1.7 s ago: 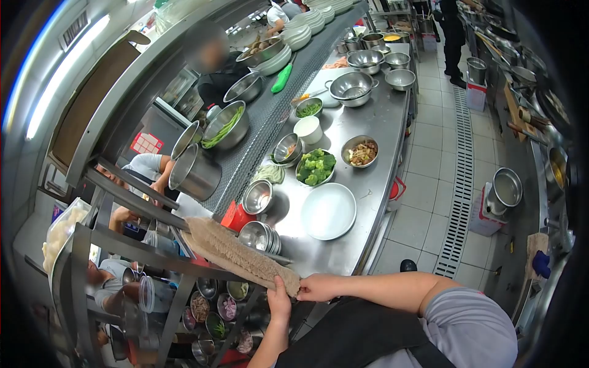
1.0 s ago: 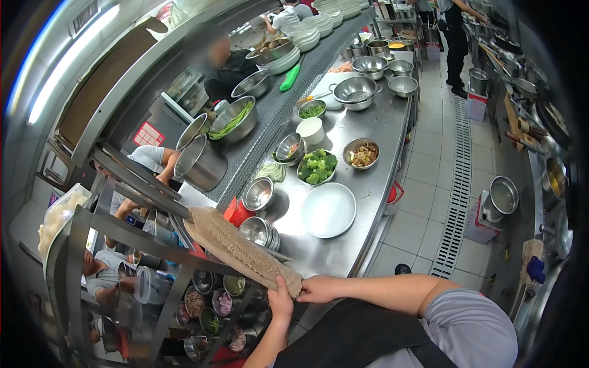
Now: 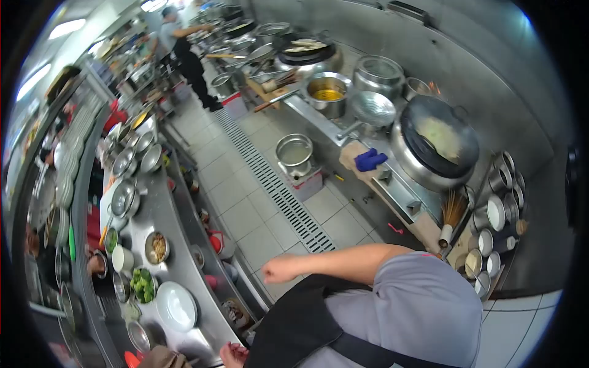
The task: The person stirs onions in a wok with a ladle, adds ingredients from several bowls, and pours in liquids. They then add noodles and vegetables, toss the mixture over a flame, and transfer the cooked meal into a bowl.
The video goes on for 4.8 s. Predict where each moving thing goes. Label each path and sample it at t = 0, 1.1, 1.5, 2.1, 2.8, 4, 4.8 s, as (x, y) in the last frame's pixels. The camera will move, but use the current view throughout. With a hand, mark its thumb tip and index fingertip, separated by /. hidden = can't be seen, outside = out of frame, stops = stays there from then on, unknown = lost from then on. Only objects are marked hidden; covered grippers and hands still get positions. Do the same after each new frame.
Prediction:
blue cloth: (369, 160) (376, 158) (375, 151) (407, 147) (423, 155) (414, 152) (397, 170)
steel ladle with wooden handle: (463, 226) (476, 200) (470, 128) (475, 138) (463, 138) (454, 135) (454, 125)
stir-fried noodles: (440, 139) (440, 139) (440, 139) (440, 139) (436, 131) (434, 126) (444, 115)
left hand: (218, 341)/(223, 338) (376, 166)/(372, 153) (375, 140)/(377, 144) (406, 133)/(415, 146) (428, 145)/(429, 146) (419, 145)/(420, 148) (407, 164)/(406, 166)
right hand: (266, 283)/(272, 277) (450, 252)/(451, 255) (468, 165)/(472, 162) (469, 178)/(475, 172) (478, 199)/(481, 183) (466, 195)/(471, 181) (455, 188)/(461, 175)

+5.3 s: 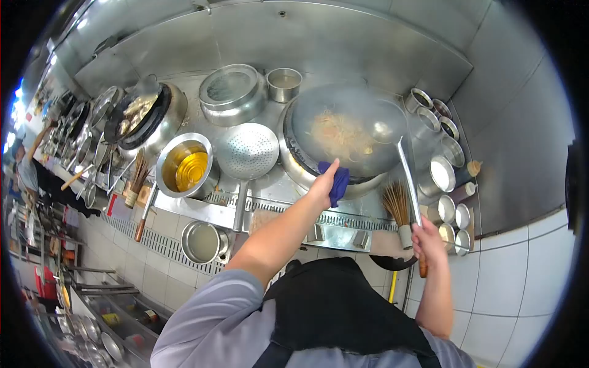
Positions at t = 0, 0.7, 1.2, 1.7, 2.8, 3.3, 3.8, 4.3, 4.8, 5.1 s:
blue cloth: (338, 181) (252, 282) (243, 328) (262, 270) (340, 183) (344, 186) (336, 236) (336, 233) (334, 226) (341, 185)
steel ladle with wooden handle: (409, 184) (287, 130) (238, 104) (328, 117) (375, 156) (386, 170) (396, 161) (398, 169) (397, 168) (394, 145)
black wok: (349, 132) (343, 131) (343, 131) (343, 131) (347, 129) (346, 131) (343, 156) (345, 154) (348, 149) (348, 130)
stir-fried noodles: (341, 135) (333, 133) (333, 133) (333, 133) (348, 134) (348, 136) (349, 131) (351, 125) (346, 131) (343, 135)
left hand: (336, 163)/(341, 174) (236, 266)/(256, 275) (228, 317)/(243, 320) (251, 253)/(267, 261) (339, 169)/(338, 169) (342, 176)/(343, 171) (337, 215)/(338, 212) (338, 210)/(339, 209) (335, 206)/(335, 204) (340, 170)/(342, 171)
right hand: (417, 226)/(417, 214) (313, 161)/(306, 151) (242, 113)/(244, 114) (342, 129)/(336, 129) (416, 186)/(406, 166) (420, 211)/(416, 192) (426, 207)/(424, 184) (428, 217)/(427, 193) (425, 216)/(427, 195) (396, 179)/(402, 164)

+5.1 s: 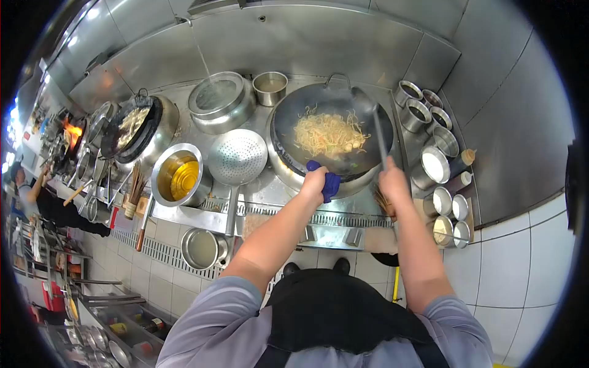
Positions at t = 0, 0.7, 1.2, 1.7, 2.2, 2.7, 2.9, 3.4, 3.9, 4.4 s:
blue cloth: (329, 184) (332, 184) (307, 244) (312, 347) outside outside outside outside stops
steel ladle with wooden handle: (380, 140) (351, 149) (386, 146) (355, 133) hidden hidden hidden hidden hidden hidden
left hand: (327, 169)/(328, 170) (326, 169)/(327, 170) (299, 225)/(311, 235) (290, 348)/(302, 337) outside outside outside outside stops
right hand: (385, 174)/(390, 159) (390, 176)/(379, 157) (408, 188)/(406, 167) (379, 163)/(367, 148) (309, 365)/outside outside outside outside outside unknown

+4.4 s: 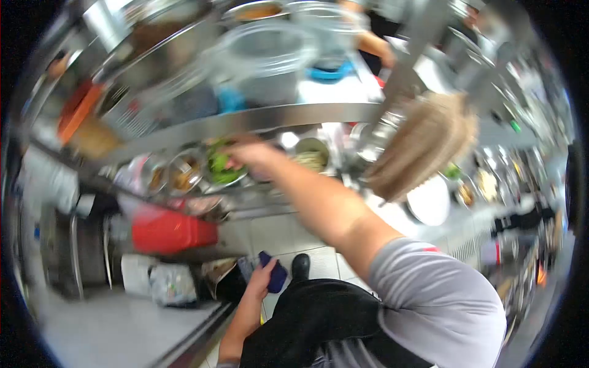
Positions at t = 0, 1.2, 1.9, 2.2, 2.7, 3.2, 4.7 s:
blue cloth: (274, 274) (391, 313) outside outside outside outside outside
handful of cut green scallions: (222, 160) outside outside stops
left hand: (272, 258)/(274, 259) (403, 316)/(395, 309) outside outside outside outside outside
right hand: (219, 151)/(220, 149) outside outside outside outside outside outside

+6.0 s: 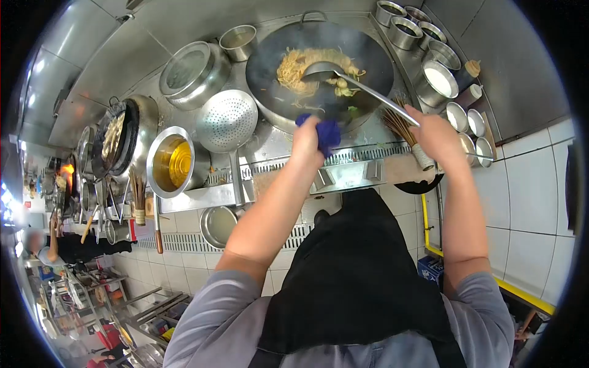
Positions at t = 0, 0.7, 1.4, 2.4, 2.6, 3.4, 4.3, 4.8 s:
blue cloth: (326, 134) (333, 139) (330, 169) (321, 123) (321, 123) (334, 157) (331, 178) (339, 157)
steel ladle with wooden handle: (366, 89) (379, 82) (386, 80) (332, 63) (346, 69) (362, 72) (376, 80) (380, 86)
black wok: (319, 75) (322, 77) (318, 80) (314, 59) (314, 59) (320, 75) (323, 86) (323, 81)
stir-fried noodles: (315, 71) (317, 70) (312, 58) (306, 71) (312, 69) (316, 64) (318, 59) (318, 55)
left hand: (320, 123)/(325, 123) (325, 133)/(329, 131) (324, 148)/(325, 141) (308, 108)/(328, 117) (307, 108)/(324, 116) (331, 142)/(331, 143) (330, 155)/(331, 154) (331, 137)/(333, 139)
right hand: (420, 132)/(413, 109) (433, 118)/(422, 95) (442, 125)/(433, 100) (361, 85)/(357, 79) (402, 87)/(389, 70) (413, 113)/(408, 94) (426, 120)/(419, 98) (435, 117)/(426, 94)

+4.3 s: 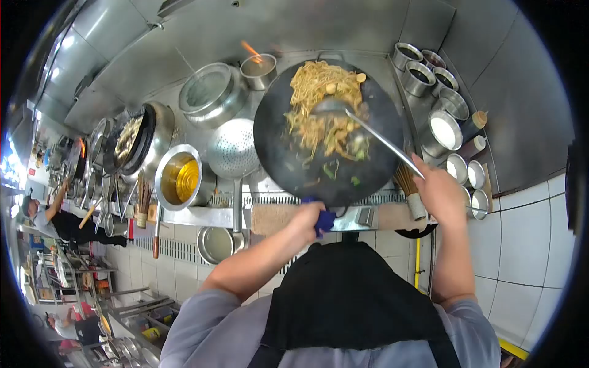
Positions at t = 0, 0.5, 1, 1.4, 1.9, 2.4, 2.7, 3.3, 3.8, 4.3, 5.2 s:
blue cloth: (323, 220) (332, 203) (331, 181) (325, 165) (313, 197) (301, 212) (288, 225) (250, 281) (255, 264) (320, 179) (333, 218)
steel ladle with wooden handle: (376, 135) (379, 142) (408, 159) (367, 126) (338, 114) (407, 139) (379, 119) (199, 196) (221, 157) (359, 119) (372, 125)
black wok: (329, 132) (329, 128) (328, 117) (328, 104) (325, 104) (325, 104) (325, 104) (325, 104) (325, 104) (325, 104) (327, 132)
left hand: (325, 199)/(327, 198) (327, 184)/(329, 186) (325, 169)/(327, 170) (322, 145)/(326, 156) (313, 179)/(319, 186) (297, 195)/(307, 199) (287, 211)/(296, 214) (241, 271)/(250, 268) (243, 252)/(256, 250) (301, 159)/(326, 167) (333, 200)/(334, 196)
right hand: (418, 177)/(415, 155) (426, 177)/(422, 153) (455, 186)/(448, 164) (383, 159)/(387, 143) (369, 141)/(363, 130) (431, 185)/(429, 163) (395, 166)/(393, 151) (222, 207)/(220, 206) (258, 171)/(248, 169) (374, 149)/(373, 136) (419, 173)/(408, 146)

